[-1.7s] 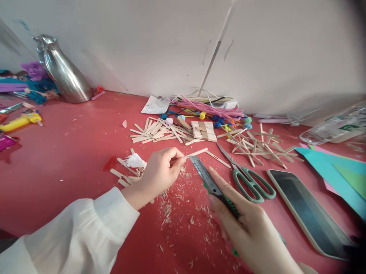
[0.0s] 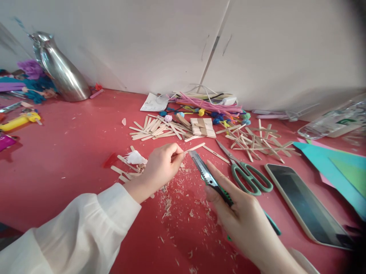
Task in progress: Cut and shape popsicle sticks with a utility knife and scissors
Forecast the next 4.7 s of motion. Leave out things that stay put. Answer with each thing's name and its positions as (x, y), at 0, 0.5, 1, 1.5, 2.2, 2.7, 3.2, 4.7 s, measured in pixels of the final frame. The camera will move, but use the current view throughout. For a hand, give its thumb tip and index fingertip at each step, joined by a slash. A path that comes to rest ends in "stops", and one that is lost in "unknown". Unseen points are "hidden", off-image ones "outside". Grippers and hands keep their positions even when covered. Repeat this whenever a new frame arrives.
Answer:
green utility knife: (210, 180) (212, 185) (232, 164) (232, 163) (233, 163) (211, 172) (207, 180) (208, 182)
notched popsicle stick: (192, 148) (194, 152) (199, 156) (207, 176) (206, 175) (186, 143) (185, 143) (183, 149)
left hand: (182, 154)/(179, 161) (184, 152)/(180, 162) (190, 161)/(188, 166) (198, 173)/(199, 176) (197, 178)/(198, 179) (187, 154)/(183, 156) (188, 157)/(183, 159) (187, 149)/(185, 159)
right hand: (208, 189)/(205, 164) (208, 183)/(202, 167) (218, 169)/(223, 175) (217, 168)/(221, 174) (216, 170)/(221, 171) (207, 183)/(206, 161) (201, 188)/(200, 165) (213, 188)/(203, 170)

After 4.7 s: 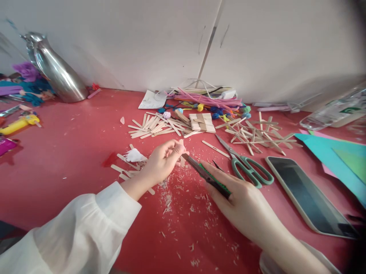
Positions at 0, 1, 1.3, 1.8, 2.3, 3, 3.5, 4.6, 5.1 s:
green utility knife: (208, 177) (204, 180) (202, 181) (197, 174) (203, 181) (196, 169) (210, 174) stops
notched popsicle stick: (181, 145) (180, 148) (180, 149) (181, 149) (182, 150) (183, 151) (189, 148) (193, 147) (192, 145)
left hand: (185, 145)/(183, 155) (181, 149)/(180, 152) (181, 150)/(180, 153) (182, 150)/(181, 153) (182, 151)/(181, 154) (183, 151)/(183, 155) (187, 160)/(189, 154) (184, 155)/(187, 146) (184, 155)/(187, 146)
right hand: (212, 183)/(202, 165) (208, 185)/(202, 166) (207, 189)/(201, 168) (211, 189)/(201, 168) (208, 188)/(200, 168) (216, 190)/(202, 169) (211, 180)/(203, 165) (207, 178)/(200, 169) (207, 178)/(200, 174)

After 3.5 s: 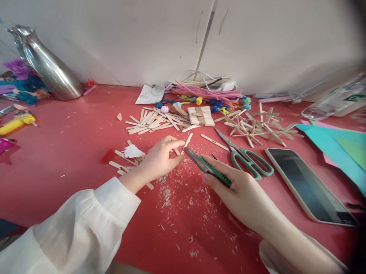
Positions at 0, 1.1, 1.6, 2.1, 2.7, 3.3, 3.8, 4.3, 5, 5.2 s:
left hand: (185, 154)/(187, 148) (181, 150)/(185, 141) (181, 149)/(185, 140) (183, 149)/(182, 152) (184, 151)/(183, 155) (183, 150)/(182, 155) (182, 150)/(180, 155) stops
right hand: (209, 174)/(201, 159) (205, 172)/(198, 163) (205, 171)/(198, 168) (205, 171)/(199, 159) (205, 171)/(199, 161) (205, 170)/(199, 162) (206, 175)/(204, 155) (206, 169)/(202, 177) (209, 177)/(204, 156) (209, 176)/(204, 156)

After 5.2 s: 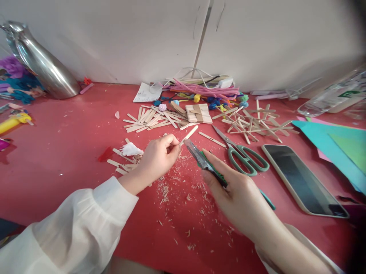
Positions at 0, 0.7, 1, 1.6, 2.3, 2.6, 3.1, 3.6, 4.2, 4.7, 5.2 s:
green utility knife: (205, 164) (206, 162) (206, 163) (202, 168) (205, 162) (204, 163) (204, 163) (202, 167) (205, 167) (205, 158) (205, 157)
notched popsicle stick: (189, 135) (189, 134) (189, 134) (188, 140) (187, 134) (188, 134) (188, 134) (188, 138) (188, 137) (195, 137) (186, 152)
left hand: (178, 147)/(176, 153) (180, 146)/(178, 152) (179, 146)/(177, 152) (177, 150)/(175, 155) (177, 146)/(176, 151) (177, 145)/(176, 151) (176, 145)/(176, 151) (176, 148)/(174, 153) (175, 146)/(174, 151) (192, 153)/(187, 155) (195, 156)/(189, 163)
right hand: (206, 172)/(201, 153) (203, 168)/(197, 165) (203, 169)/(197, 170) (205, 175)/(200, 156) (202, 168)/(197, 156) (200, 168)/(195, 165) (201, 168)/(195, 160) (201, 175)/(199, 157) (206, 174)/(201, 155) (192, 167)/(202, 167) (194, 169)/(202, 167)

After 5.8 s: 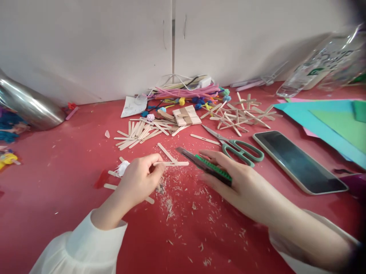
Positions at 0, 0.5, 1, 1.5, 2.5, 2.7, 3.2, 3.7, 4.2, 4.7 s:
green utility knife: (208, 167) (202, 183) (195, 180) (199, 188) (208, 181) (208, 175) (205, 171) (194, 169) (194, 172) (199, 168)
notched popsicle stick: (173, 164) (170, 170) (172, 171) (182, 175) (179, 177) (179, 175) (184, 180) (184, 177) (183, 183) (160, 183)
left hand: (163, 166)/(157, 176) (162, 170)/(166, 176) (164, 172)/(168, 176) (170, 175)/(176, 180) (167, 163)/(163, 175) (173, 179)/(167, 180) (169, 180)/(170, 185) (169, 178)/(174, 176) (175, 181)/(177, 186) (161, 182)/(159, 188)
right hand: (207, 175)/(200, 158) (214, 191)/(193, 175) (216, 194)/(194, 178) (215, 199)/(196, 181) (219, 190)/(200, 168) (216, 180)/(200, 161) (207, 177)/(199, 165) (199, 177)/(195, 172) (195, 181)/(194, 176) (197, 177)/(200, 177)

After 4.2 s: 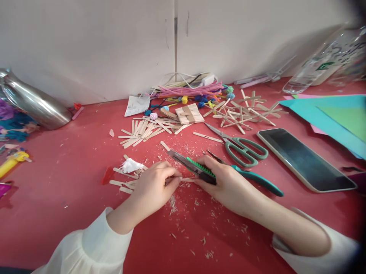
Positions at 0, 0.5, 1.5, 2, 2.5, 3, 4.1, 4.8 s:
green utility knife: (197, 169) (201, 165) (210, 156) (208, 159) (214, 158) (217, 158) (223, 161) (266, 124)
notched popsicle stick: (186, 180) (164, 179) hidden hidden hidden hidden hidden hidden
plain popsicle stick: (166, 148) (166, 148) (175, 164) (192, 174) (190, 171) (195, 174) (196, 180) (196, 180)
left hand: (178, 177)/(180, 182) (164, 178)/(162, 184) (169, 161)/(169, 165) (187, 173)/(190, 176) (184, 173)/(182, 176) (190, 175)/(193, 180) (183, 172)/(178, 174) (198, 206)/(195, 176)
right hand: (198, 177)/(197, 173) (200, 174)/(203, 173) (206, 166)/(211, 167) (204, 170)/(212, 172) (206, 168)/(213, 170) (205, 168)/(211, 170) (212, 171)/(225, 177) (244, 150)/(274, 105)

